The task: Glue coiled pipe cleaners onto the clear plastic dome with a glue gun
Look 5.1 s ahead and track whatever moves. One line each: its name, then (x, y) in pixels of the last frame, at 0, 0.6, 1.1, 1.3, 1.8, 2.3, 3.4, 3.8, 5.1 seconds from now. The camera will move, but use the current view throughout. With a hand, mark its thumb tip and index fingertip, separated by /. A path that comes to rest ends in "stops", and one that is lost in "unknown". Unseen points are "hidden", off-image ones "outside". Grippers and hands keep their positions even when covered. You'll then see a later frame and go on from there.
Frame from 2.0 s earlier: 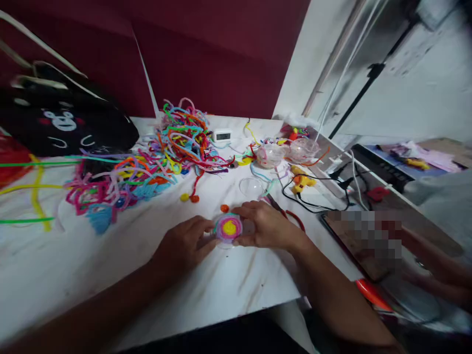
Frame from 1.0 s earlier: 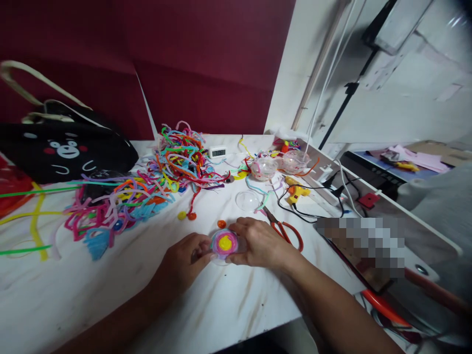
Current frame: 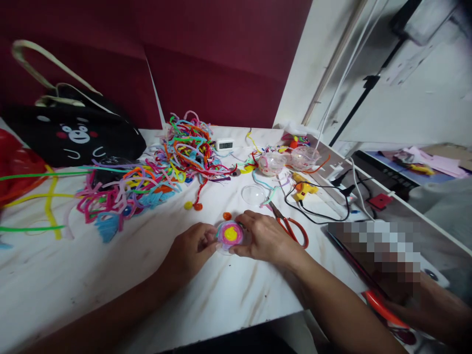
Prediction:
left hand: (217, 243)/(216, 237) (217, 241)/(216, 237) (217, 239)/(217, 235) (218, 239)/(217, 236) (217, 240)/(216, 231) (219, 241)/(222, 227) (226, 242)/(229, 223) stops
right hand: (231, 251)/(235, 227) (230, 249)/(236, 227) (230, 249)/(236, 227) (230, 250)/(236, 226) (229, 250)/(233, 221) (230, 250)/(230, 218) (235, 247)/(240, 228) (235, 244)/(238, 232) (245, 243)/(234, 233)

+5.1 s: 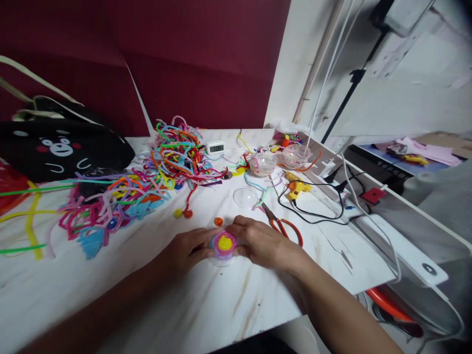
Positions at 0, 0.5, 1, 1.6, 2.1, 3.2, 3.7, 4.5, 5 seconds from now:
left hand: (213, 250)/(223, 231) (211, 250)/(223, 232) (200, 226)/(212, 216) (216, 190)/(224, 184) (218, 193)/(221, 186) (214, 207)/(218, 199) (221, 262)/(226, 229) (221, 256)/(224, 229) (221, 255)/(223, 231)
right hand: (235, 251)/(224, 241) (233, 251)/(224, 240) (232, 253)/(219, 235) (231, 253)/(220, 237) (228, 253)/(220, 235) (231, 253)/(219, 235) (228, 256)/(222, 233) (232, 247)/(233, 239) (235, 245)/(236, 245)

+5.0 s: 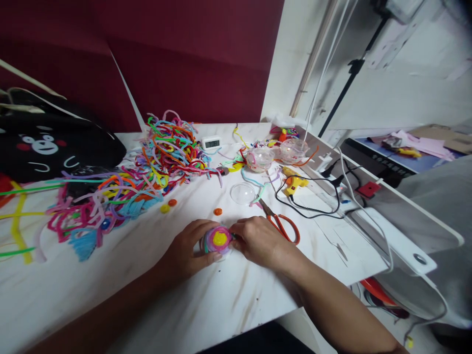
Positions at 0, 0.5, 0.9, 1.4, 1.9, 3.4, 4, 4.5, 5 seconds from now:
left hand: (219, 252)/(220, 229) (219, 252)/(220, 228) (204, 248)/(220, 229) (206, 245)/(218, 228) (207, 243)/(218, 227) (211, 251)/(221, 226) (213, 249)/(220, 225) (213, 247)/(220, 226) (216, 245)/(222, 221)
right hand: (232, 242)/(234, 242) (233, 240)/(233, 242) (232, 241)/(230, 237) (231, 241)/(232, 240) (232, 240)/(228, 239) (234, 242)/(226, 241) (228, 244)/(223, 235) (230, 243)/(228, 238) (233, 237)/(225, 232)

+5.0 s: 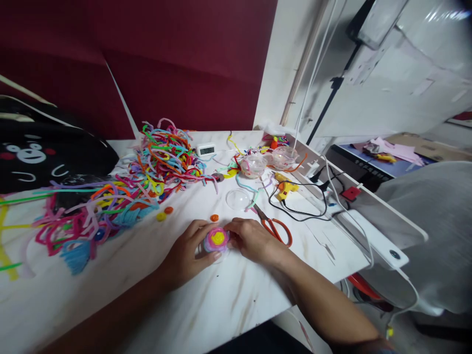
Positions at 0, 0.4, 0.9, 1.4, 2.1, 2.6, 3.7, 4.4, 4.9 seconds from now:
clear plastic dome with coiled pipe cleaners: (217, 239) (217, 239) (217, 240) (218, 239) (216, 240) (216, 240) (213, 247) stops
left hand: (214, 251)/(219, 228) (215, 251)/(220, 231) (215, 252)/(219, 231) (216, 251)/(219, 230) (217, 252)/(220, 232) (216, 256)/(218, 231) (216, 262)/(215, 233) stops
right hand: (230, 242)/(222, 238) (241, 233)/(232, 225) (226, 249)/(221, 234) (225, 250)/(223, 237) (226, 247)/(222, 242) (225, 248)/(221, 240) (225, 255)/(218, 238) (224, 260)/(222, 243) (225, 259)/(222, 245)

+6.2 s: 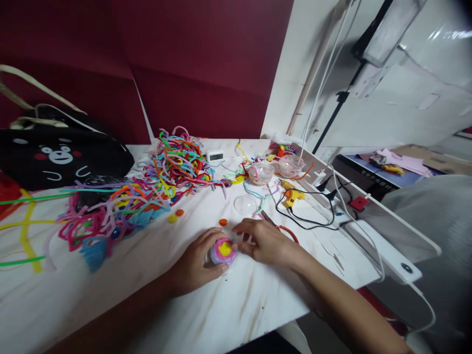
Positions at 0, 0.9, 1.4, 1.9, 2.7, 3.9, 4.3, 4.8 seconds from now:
light blue button: hidden hidden hidden hidden (249, 203) (226, 207) stops
right hand: (234, 246)/(230, 234) (196, 186)/(199, 180) unknown

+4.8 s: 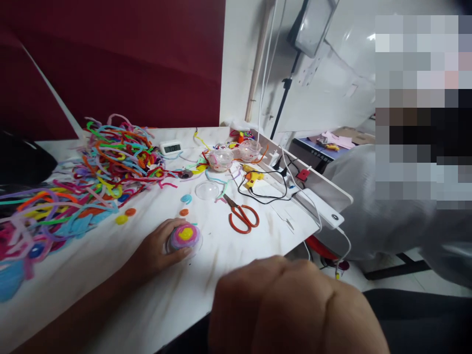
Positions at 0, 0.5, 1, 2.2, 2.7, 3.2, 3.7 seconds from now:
left hand: (190, 247)/(187, 225) (188, 248)/(190, 227) (188, 249)/(189, 224) (186, 250)/(186, 230) (185, 251)/(185, 232) (173, 246)/(183, 233) (175, 243)/(183, 233)

